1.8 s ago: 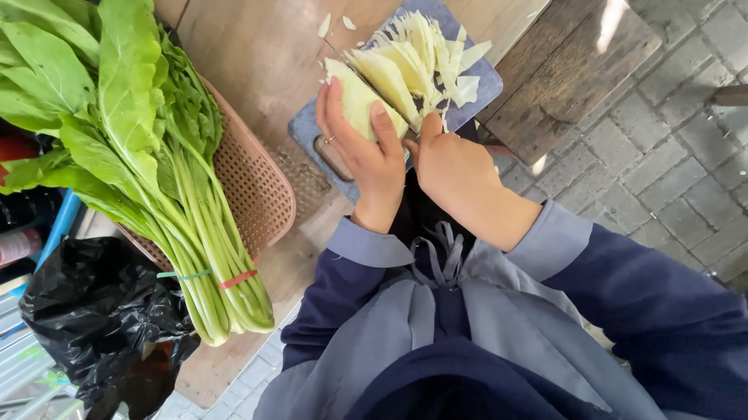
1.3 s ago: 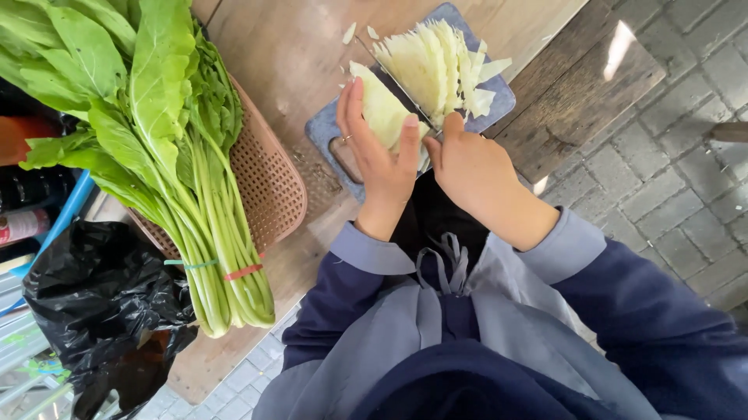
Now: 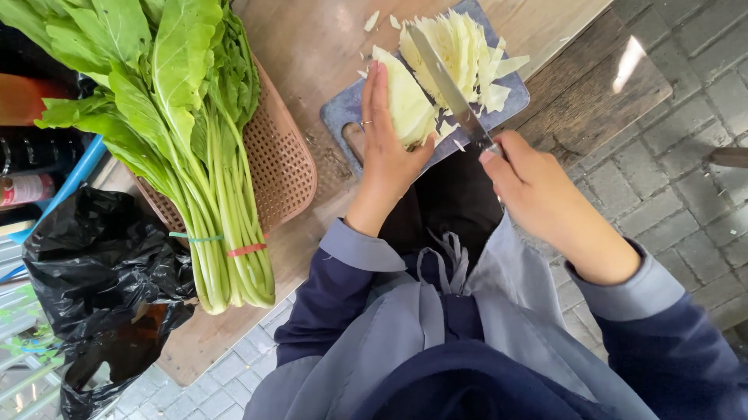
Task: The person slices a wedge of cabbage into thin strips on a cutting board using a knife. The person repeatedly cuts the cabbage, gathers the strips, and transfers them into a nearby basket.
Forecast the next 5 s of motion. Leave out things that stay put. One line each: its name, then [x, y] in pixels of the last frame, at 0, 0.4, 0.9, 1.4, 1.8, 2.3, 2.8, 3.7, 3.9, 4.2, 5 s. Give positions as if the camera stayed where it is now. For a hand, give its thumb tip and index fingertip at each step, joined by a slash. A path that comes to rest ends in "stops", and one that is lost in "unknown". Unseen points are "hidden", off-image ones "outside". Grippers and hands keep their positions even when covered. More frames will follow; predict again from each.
kitchen knife with metal handle: [460, 107] [450, 144] [469, 93] [446, 65] [444, 61] [444, 69] [616, 20] [481, 73] [453, 126] [447, 138] [435, 131]
cabbage wedge: [406, 100] [406, 101] [401, 103] [395, 101] [392, 99] [397, 99] [399, 99] [397, 96] [399, 94] [397, 94] [389, 91]
loose outer cabbage leaf: hidden hidden hidden [409, 156] [404, 160] [413, 155] [538, 108] [508, 11] stops
left hand: [436, 124]/[381, 69] [429, 127]/[381, 69] [438, 133]/[377, 70] [382, 129]/[375, 71] [375, 128]/[369, 74] [393, 145]/[394, 124] [410, 136]/[402, 103] [408, 121]/[401, 90] [410, 115]/[400, 83] stops
right hand: [487, 153]/[491, 168] [472, 197]/[485, 203] [448, 155]/[468, 141] [428, 122]/[449, 96] [414, 124]/[447, 88] [414, 139]/[451, 107] [570, 84]/[593, 62] [509, 157]/[496, 144] [496, 184]/[490, 176] [484, 194]/[490, 189] [456, 171]/[477, 196]

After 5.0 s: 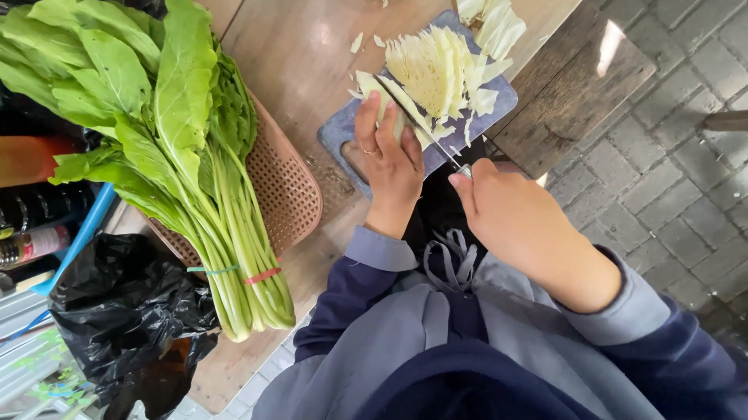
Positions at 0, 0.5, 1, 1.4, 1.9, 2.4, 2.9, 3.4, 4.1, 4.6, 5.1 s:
kitchen knife with metal handle: [435, 141] [431, 148] [425, 126] [427, 137] [430, 156] [418, 144] [428, 158] [420, 137] [421, 153] [418, 155] [408, 137]
left hand: [408, 128]/[393, 102] [407, 131]/[392, 104] [401, 136]/[387, 108] [394, 133]/[387, 110] stops
right hand: [461, 177]/[483, 198] [443, 170]/[458, 187] [444, 145]/[461, 163] [457, 178]/[468, 195] [454, 202]/[479, 214] [424, 171]/[450, 180] [436, 187]/[459, 201] [426, 157]/[450, 163] [448, 198]/[463, 216] [442, 203]/[466, 222] [422, 175]/[446, 193]

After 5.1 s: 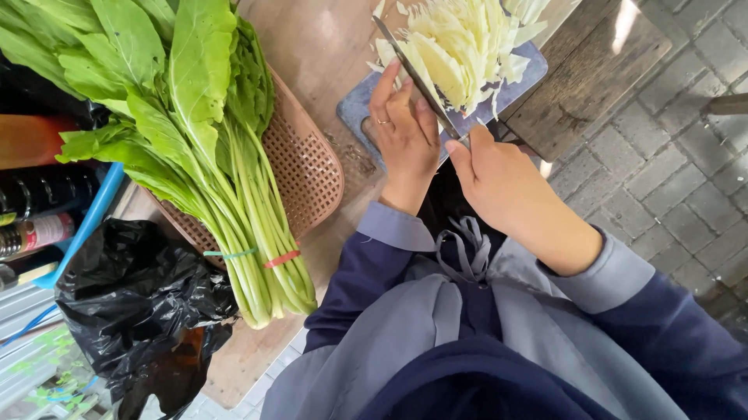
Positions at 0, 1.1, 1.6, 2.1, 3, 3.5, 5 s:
kitchen knife with metal handle: [437, 107] [470, 120] [462, 107] [460, 113] [464, 123] [450, 107] [441, 112]
cabbage wedge: [400, 77] [405, 71] [405, 71] [398, 66] [404, 74] [405, 68] [393, 60]
right hand: [453, 147]/[476, 166] [459, 148]/[488, 166] [449, 130]/[476, 153] [457, 149]/[483, 167] [455, 145]/[478, 165] [439, 123]/[462, 147] [439, 142]/[471, 126]

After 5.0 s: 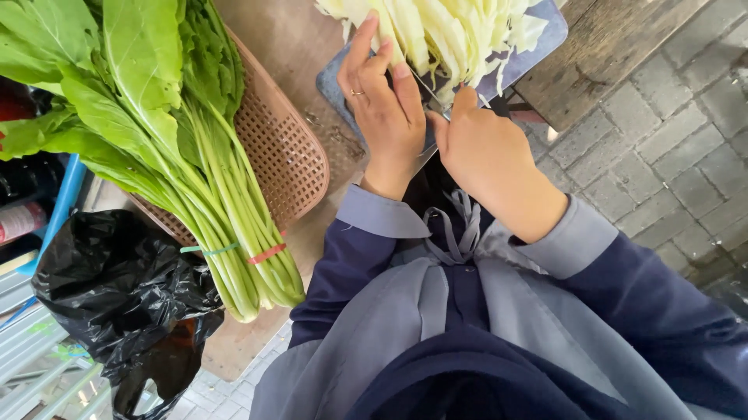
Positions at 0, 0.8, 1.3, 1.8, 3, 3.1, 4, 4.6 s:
kitchen knife with metal handle: [432, 96] [523, 44] [473, 11] outside outside stops
cabbage wedge: [376, 28] [365, 43] [351, 42] [345, 48] [350, 62] [350, 62] [335, 62] [349, 70]
pile of cabbage strips: [460, 35] [460, 35] [460, 35] [460, 35] [460, 35] [460, 35] [434, 15] [400, 47]
small cabbage scrap: hidden hidden hidden [465, 161] [475, 152] [485, 144] [433, 112] [433, 112]
left hand: [394, 68]/[394, 53] [381, 83]/[365, 43] [378, 51]/[315, 30] [360, 60]/[300, 24] [357, 66]/[302, 30] [355, 67]/[302, 31] [342, 68]/[297, 32] [351, 65]/[306, 41]
right hand: [432, 121]/[469, 102] [539, 115]/[565, 147] [514, 75]/[500, 64] outside [484, 151]/[465, 140] [497, 143]/[482, 132] [366, 11]/outside [360, 8]/outside

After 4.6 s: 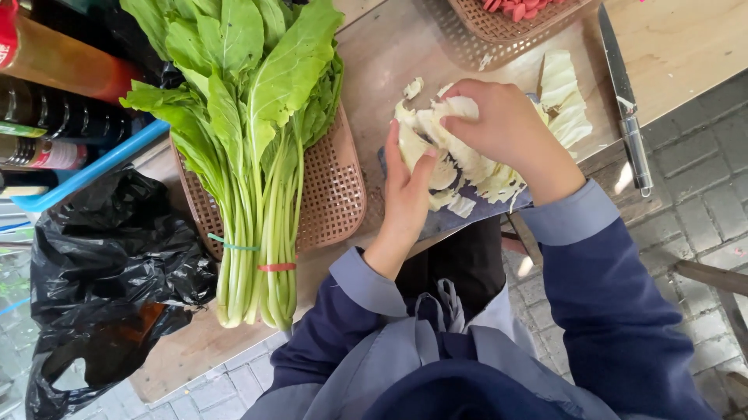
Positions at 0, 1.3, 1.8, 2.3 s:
pile of cabbage strips: [482, 149] [493, 144] [478, 132] [458, 132]
left hand: [429, 149]/[394, 122] [452, 152]/[439, 114] [427, 143]/[432, 109] [423, 151]/[423, 114]
right hand: [447, 117]/[441, 102] [602, 95]/[594, 83] [450, 166]/[517, 100] [435, 155]/[468, 110]

